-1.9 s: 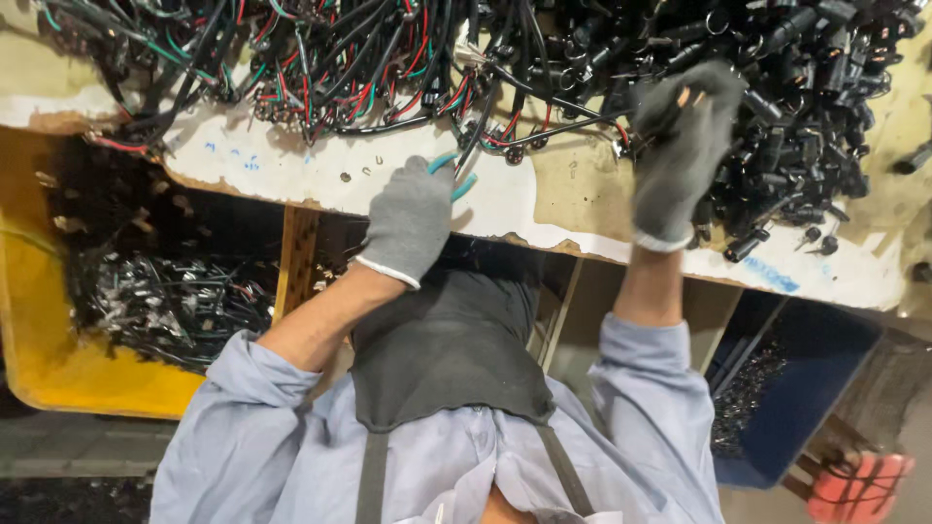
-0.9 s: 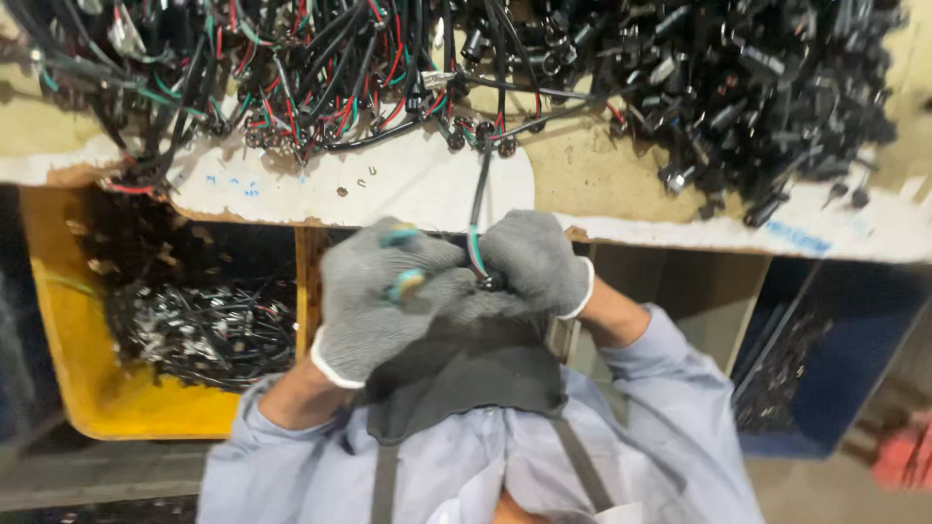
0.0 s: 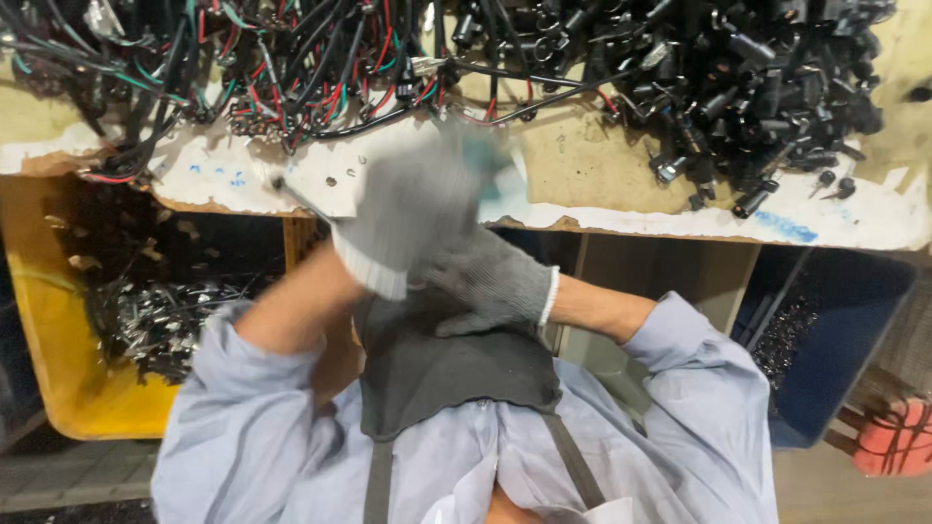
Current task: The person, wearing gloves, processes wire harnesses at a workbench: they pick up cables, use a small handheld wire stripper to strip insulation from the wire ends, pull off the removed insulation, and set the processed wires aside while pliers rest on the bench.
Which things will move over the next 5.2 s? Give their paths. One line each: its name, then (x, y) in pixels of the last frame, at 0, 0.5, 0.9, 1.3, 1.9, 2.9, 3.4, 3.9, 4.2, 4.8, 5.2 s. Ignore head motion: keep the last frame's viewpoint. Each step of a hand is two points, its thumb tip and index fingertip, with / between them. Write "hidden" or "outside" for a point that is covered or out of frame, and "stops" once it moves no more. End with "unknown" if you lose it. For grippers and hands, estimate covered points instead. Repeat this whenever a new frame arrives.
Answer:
teal-handled pliers: (481, 160) (398, 165) (440, 170) (405, 193) (379, 322) (431, 162) (423, 152) (397, 139) (435, 202) (424, 221) (386, 214)
black cable with red and green wires: hidden (510, 118) (511, 116) (512, 147) (458, 194) hidden hidden hidden hidden hidden hidden
black cable with red and green wires: hidden hidden hidden hidden hidden (468, 90) (472, 94) (466, 109) (494, 127) (495, 142) (484, 128)
black ignition switch barrel: hidden hidden (659, 97) (506, 233) hidden hidden hidden hidden hidden hidden hidden
black ignition switch barrel: hidden hidden hidden hidden hidden hidden hidden (595, 122) (491, 237) (483, 258) (505, 247)
left hand: (482, 184)/(500, 172) (419, 178)/(413, 174) (423, 189)/(444, 173) (451, 232)/(461, 205) (459, 381)/(480, 360) (451, 193)/(432, 168) (440, 178)/(434, 157) (435, 176)/(437, 154) (472, 233)/(477, 203) (460, 255)/(459, 232) (446, 245)/(446, 216)
right hand: (437, 331)/(422, 280) (582, 85)/(604, 85) (631, 83)/(653, 63) (474, 269)/(493, 205) (451, 312)/(448, 285) (516, 44)/(521, 39) (531, 71)/(556, 50) (606, 136)/(575, 116) (463, 282)/(454, 208) (453, 289)/(468, 242) (493, 250)/(497, 237)

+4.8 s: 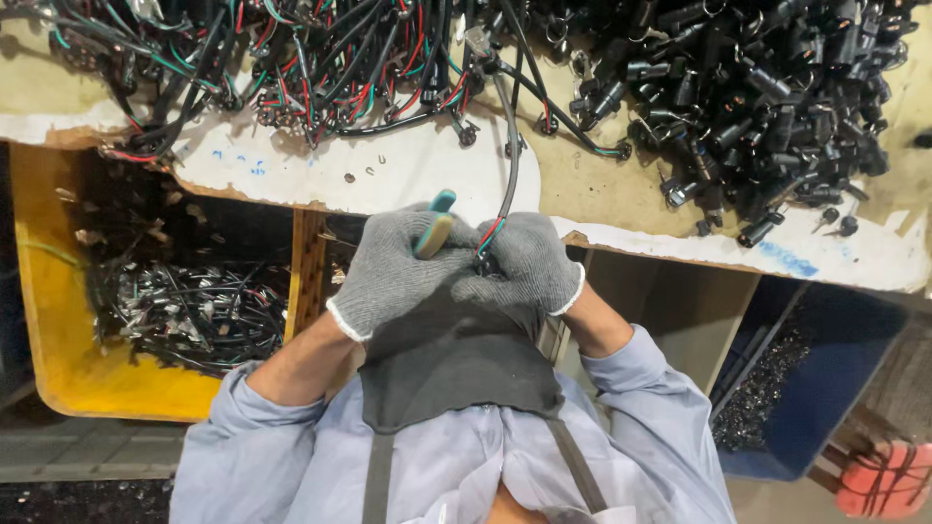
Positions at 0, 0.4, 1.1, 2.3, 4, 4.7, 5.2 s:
teal-handled pliers: (435, 224) (399, 213) (387, 204) (428, 142) (383, 150) stops
red-handled brush with yellow tip: hidden hidden hidden hidden hidden (171, 177) (198, 187)
black cable with red and green wires: (513, 153) (504, 138) (420, 84) hidden hidden hidden hidden
black ignition switch barrel: (491, 265) (514, 256) (524, 254) (531, 32) (550, 148) hidden hidden
left hand: (469, 260)/(471, 237) (457, 249)/(459, 221) (430, 212)/(437, 194) (447, 167)/(442, 151) outside (88, 256)/(99, 246) (118, 253)/(144, 243)
right hand: (459, 294)/(476, 249) (502, 258)/(506, 246) (503, 249)/(514, 237) (510, 36)/(522, 20) (525, 131)/(535, 126) (373, 25)/outside unknown

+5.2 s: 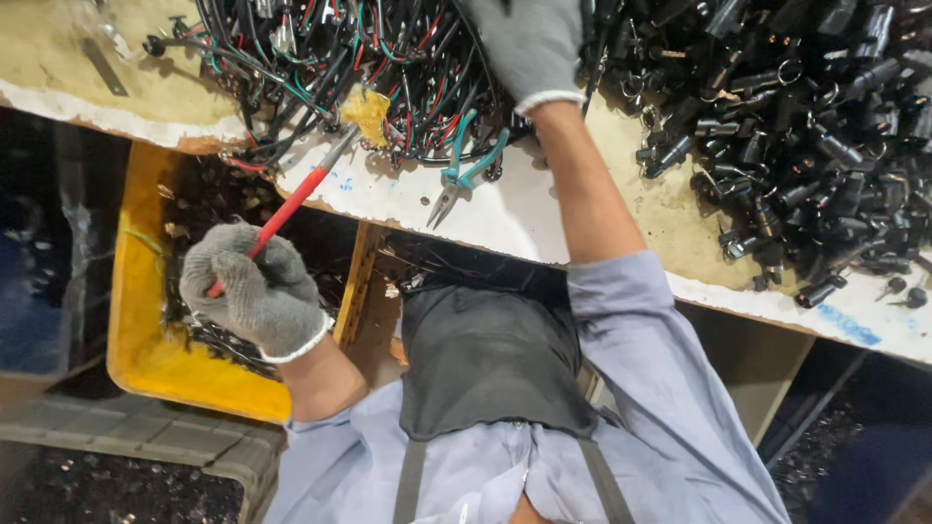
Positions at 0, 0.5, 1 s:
red-handled brush with yellow tip: (299, 196) (153, 175) (275, 181)
left hand: (228, 246)/(246, 241) (92, 250)/(141, 226) (207, 235)/(233, 225)

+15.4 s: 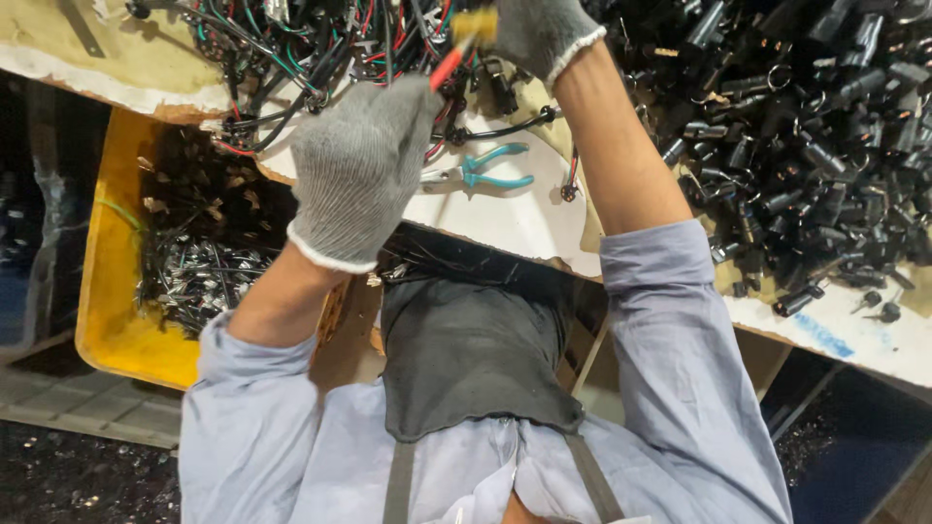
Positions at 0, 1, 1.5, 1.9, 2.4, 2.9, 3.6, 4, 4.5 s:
teal-handled pliers: (478, 172) (478, 172) (450, 175) (506, 146) (571, 112) (558, 145) (536, 202) (507, 199) (502, 206)
black cable with red and green wires: (574, 163) (574, 163) (574, 163) (574, 163) (574, 163) (574, 163) (574, 163) (546, 140) (566, 136)
black ignition switch barrel: hidden hidden hidden hidden hidden hidden hidden (635, 138) (572, 255)
bunch of black wire harnesses: (422, 51) (422, 51) (422, 51) (468, 79) (515, 108) (502, 106) (482, 102) stops
right hand: (454, 35)/(474, 18) (551, 52)/(547, 34) (474, 184)/(473, 162) (559, 218)/(566, 207) (561, 134)/(583, 128) (585, 121)/(586, 122) (604, 155)/(620, 126) (598, 153)/(637, 124) (545, 230)/(568, 231)

